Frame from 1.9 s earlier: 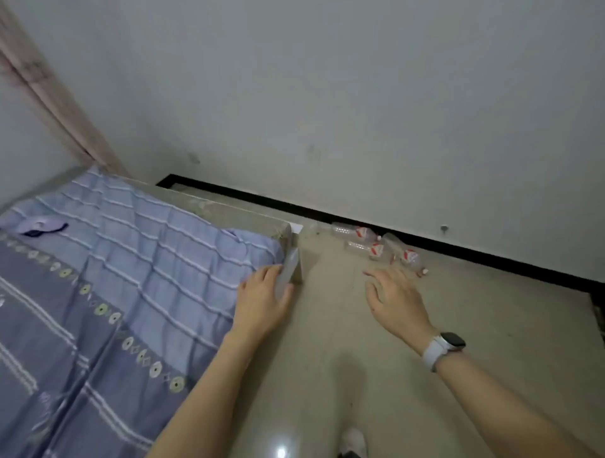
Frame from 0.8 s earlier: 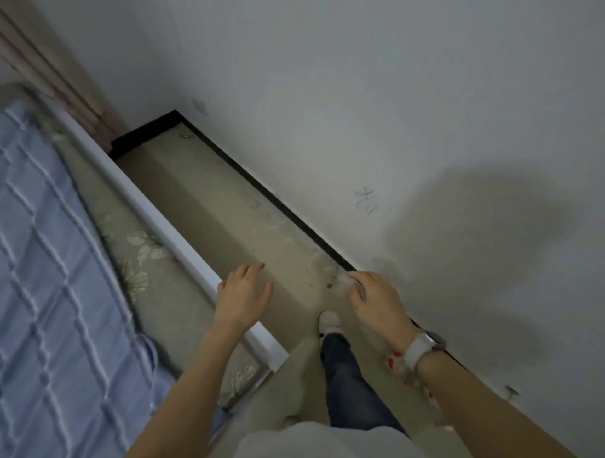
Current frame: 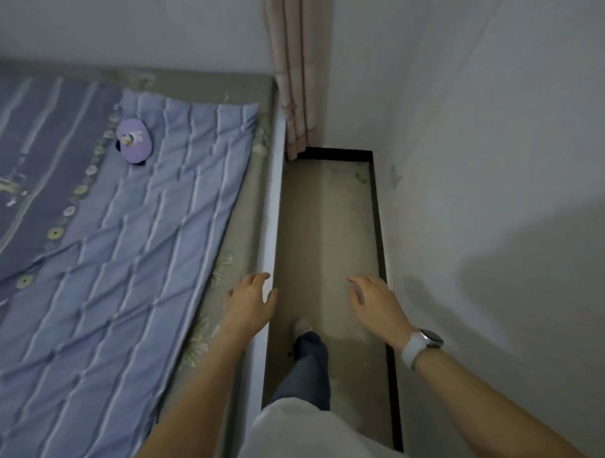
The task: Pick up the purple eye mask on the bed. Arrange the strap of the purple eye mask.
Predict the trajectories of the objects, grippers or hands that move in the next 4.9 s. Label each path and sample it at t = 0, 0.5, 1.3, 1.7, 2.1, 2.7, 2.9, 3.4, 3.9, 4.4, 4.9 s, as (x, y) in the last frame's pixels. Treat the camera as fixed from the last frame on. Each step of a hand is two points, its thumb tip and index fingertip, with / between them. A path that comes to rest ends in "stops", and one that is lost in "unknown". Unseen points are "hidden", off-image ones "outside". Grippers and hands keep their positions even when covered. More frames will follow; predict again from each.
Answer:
purple eye mask: (134, 141) (134, 141) (130, 145) (130, 146) (163, 137) (172, 116) (174, 111) (164, 93) (174, 92) (176, 81) (176, 83)
left hand: (275, 292)/(267, 277) (198, 168)/(189, 167) (183, 188)/(155, 193) (180, 186)/(155, 192) (156, 151)/(152, 158) (163, 123)/(158, 120) (151, 107)/(154, 107) (153, 95)/(156, 94) (164, 103)/(164, 100) (168, 108)/(172, 103) (174, 95)/(172, 86)
right hand: (354, 292)/(350, 278) (261, 137)/(257, 138) (142, 141)/(145, 142) (139, 142)/(139, 140) (169, 127)/(165, 127) (174, 102)/(168, 102) (168, 96)/(166, 97) (173, 83)/(168, 84) (155, 75)/(159, 76) (165, 67)/(165, 66) (163, 69)/(161, 67)

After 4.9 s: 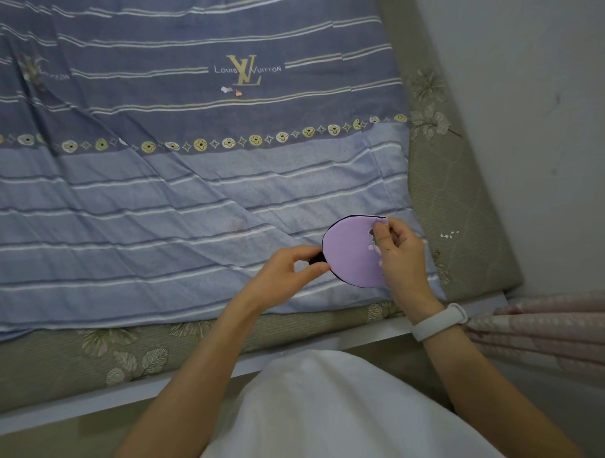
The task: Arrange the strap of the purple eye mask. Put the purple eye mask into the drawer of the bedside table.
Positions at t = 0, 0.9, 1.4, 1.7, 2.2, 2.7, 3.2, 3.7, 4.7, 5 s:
purple eye mask: (355, 251) (333, 285) (324, 280) (306, 276) (270, 263) (230, 321) (179, 380) outside outside outside
left hand: (328, 262)/(340, 255) (298, 250)/(303, 246) (309, 260)/(312, 250) (294, 259)/(296, 258) (238, 246)/(247, 240) (189, 327)/(190, 324) (125, 430)/(116, 428) outside outside outside
right hand: (377, 220)/(371, 222) (344, 270)/(337, 263) (334, 271)/(337, 272) (335, 264)/(325, 241) (307, 264)/(291, 256) (251, 320)/(243, 316) (168, 382)/(163, 383) outside outside outside

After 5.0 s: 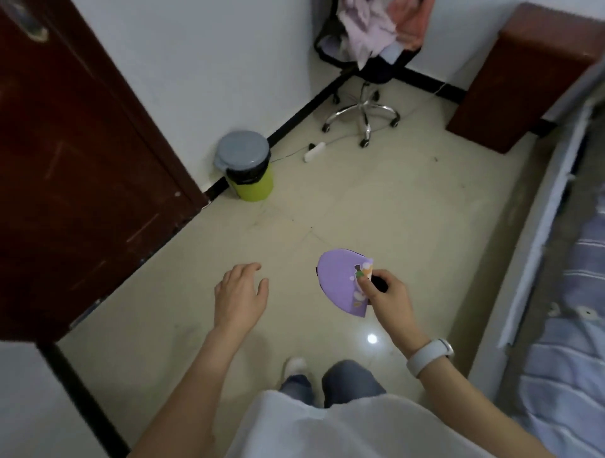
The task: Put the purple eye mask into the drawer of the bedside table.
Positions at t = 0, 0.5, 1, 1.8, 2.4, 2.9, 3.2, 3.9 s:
purple eye mask: (344, 280) (487, 157) (533, 59) (560, 29) (542, 35) stops
left hand: (264, 277)/(259, 263) (433, 125)/(430, 121) (482, 49)/(479, 47) (533, 25)/(529, 23) (526, 39)/(521, 33) (498, 57)/(492, 55) (496, 65)/(486, 55) (505, 58)/(485, 62)
right hand: (360, 274)/(359, 278) (503, 149)/(497, 158) (546, 53)/(546, 51) (573, 20)/(568, 28) (558, 29)/(566, 31) (552, 76)/(555, 77) (554, 84)/(571, 81) (559, 90)/(567, 91)

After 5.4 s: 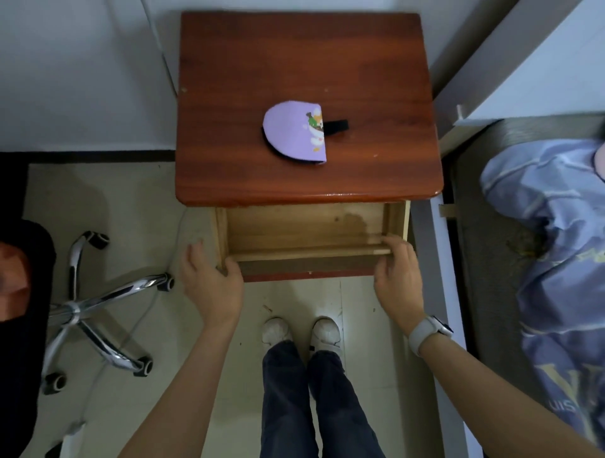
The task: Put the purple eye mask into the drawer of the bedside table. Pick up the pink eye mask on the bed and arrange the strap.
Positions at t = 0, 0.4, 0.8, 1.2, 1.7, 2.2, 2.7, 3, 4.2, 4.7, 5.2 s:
purple eye mask: (296, 131) (296, 131) (293, 144) (258, 245) (252, 229) stops
pink eye mask: (600, 161) (600, 161) (600, 161) (600, 161) (600, 161) (600, 161) (600, 161) (600, 161) outside outside outside
left hand: (228, 260)/(199, 241) (227, 211)/(214, 175) (230, 214)/(214, 176) (223, 280)/(206, 250) (232, 288)/(217, 260) (241, 296)/(231, 266) (489, 248)/(482, 224) outside outside outside outside
right hand: (382, 259)/(382, 239) (310, 128)/(343, 108) (306, 140)/(323, 139) (275, 245)/(276, 240) (265, 227)/(275, 213) (308, 266)/(306, 253) (592, 316)/(573, 303) outside outside outside outside

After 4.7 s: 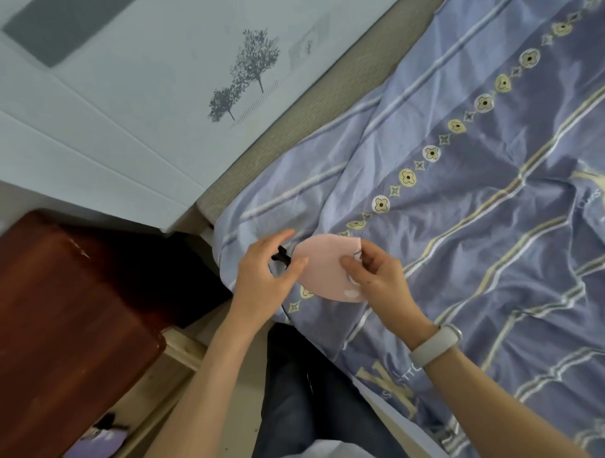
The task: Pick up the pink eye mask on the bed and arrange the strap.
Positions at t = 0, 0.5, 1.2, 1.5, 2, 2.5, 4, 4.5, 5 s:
pink eye mask: (327, 267) (328, 276) (324, 276) (320, 280) (317, 294) (326, 312) (301, 321) (252, 341) (215, 383)
left hand: (308, 256)/(302, 230) (308, 262)/(312, 262) (285, 263)/(298, 261) (288, 266)/(292, 258) (306, 271)/(303, 261) (315, 284)/(315, 274) (300, 289)/(302, 283) (245, 317)/(239, 310) (123, 429)/(122, 417)
right hand: (340, 256)/(334, 245) (338, 244)/(336, 240) (350, 256)/(346, 257) (343, 259)/(340, 262) (339, 259)/(338, 260) (325, 264)/(322, 269) (312, 288)/(314, 285) (254, 323)/(247, 315) (215, 372)/(218, 358)

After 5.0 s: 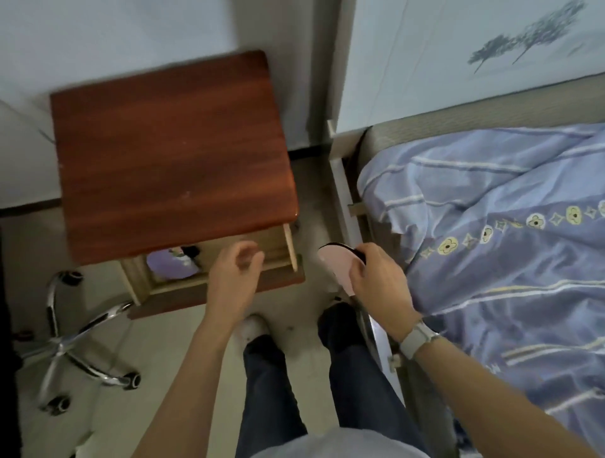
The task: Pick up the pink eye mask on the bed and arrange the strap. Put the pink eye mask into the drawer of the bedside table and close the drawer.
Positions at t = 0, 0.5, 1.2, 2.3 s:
pink eye mask: (339, 265) (174, 364) (219, 260) (206, 256)
left hand: (266, 249)/(264, 241) (167, 329)/(161, 313) (187, 303)/(182, 290) (180, 309)/(179, 300)
right hand: (353, 256)/(355, 248) (169, 324)/(178, 303) (226, 254)/(230, 246) (268, 287)/(271, 280)

